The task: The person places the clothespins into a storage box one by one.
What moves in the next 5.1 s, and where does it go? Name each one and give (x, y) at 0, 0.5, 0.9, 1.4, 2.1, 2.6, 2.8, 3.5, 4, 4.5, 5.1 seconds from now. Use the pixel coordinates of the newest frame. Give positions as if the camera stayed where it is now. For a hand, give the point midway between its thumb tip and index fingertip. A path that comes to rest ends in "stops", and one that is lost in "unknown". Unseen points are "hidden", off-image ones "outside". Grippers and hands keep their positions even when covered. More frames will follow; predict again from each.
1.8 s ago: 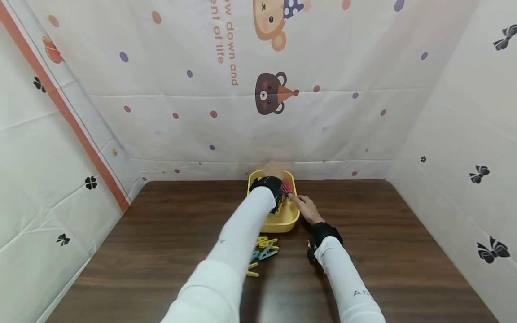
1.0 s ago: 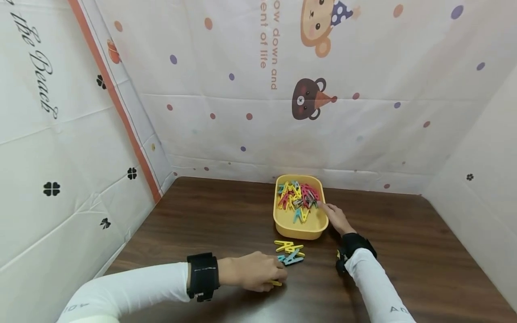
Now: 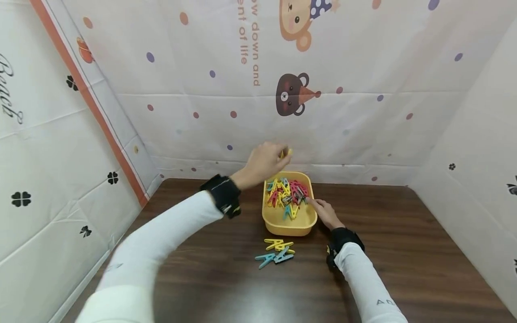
blue clothespin: (266, 259) (266, 259) (266, 259) (270, 259) (278, 251) hidden hidden hidden hidden hidden hidden
left hand: (290, 161) (285, 180) (285, 168) (271, 263) (287, 246) unknown

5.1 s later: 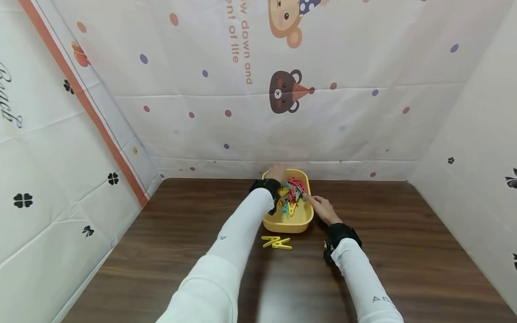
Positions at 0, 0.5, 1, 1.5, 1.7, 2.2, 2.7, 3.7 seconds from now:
yellow clothespin: (282, 244) (282, 244) (287, 243) (281, 211) (279, 200) (274, 168) hidden hidden
left hand: (286, 177) (293, 186) (291, 258) (287, 272) (284, 273) (284, 183) (288, 178) (270, 248)

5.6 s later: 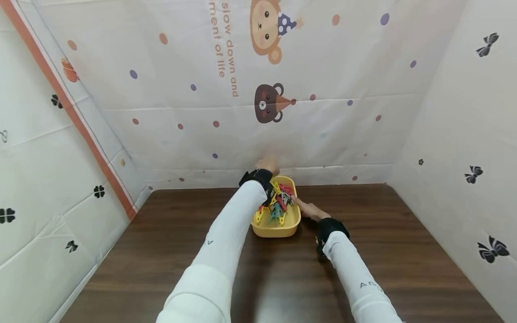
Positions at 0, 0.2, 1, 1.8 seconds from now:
left hand: (277, 166) (274, 174) (273, 188) (254, 206)

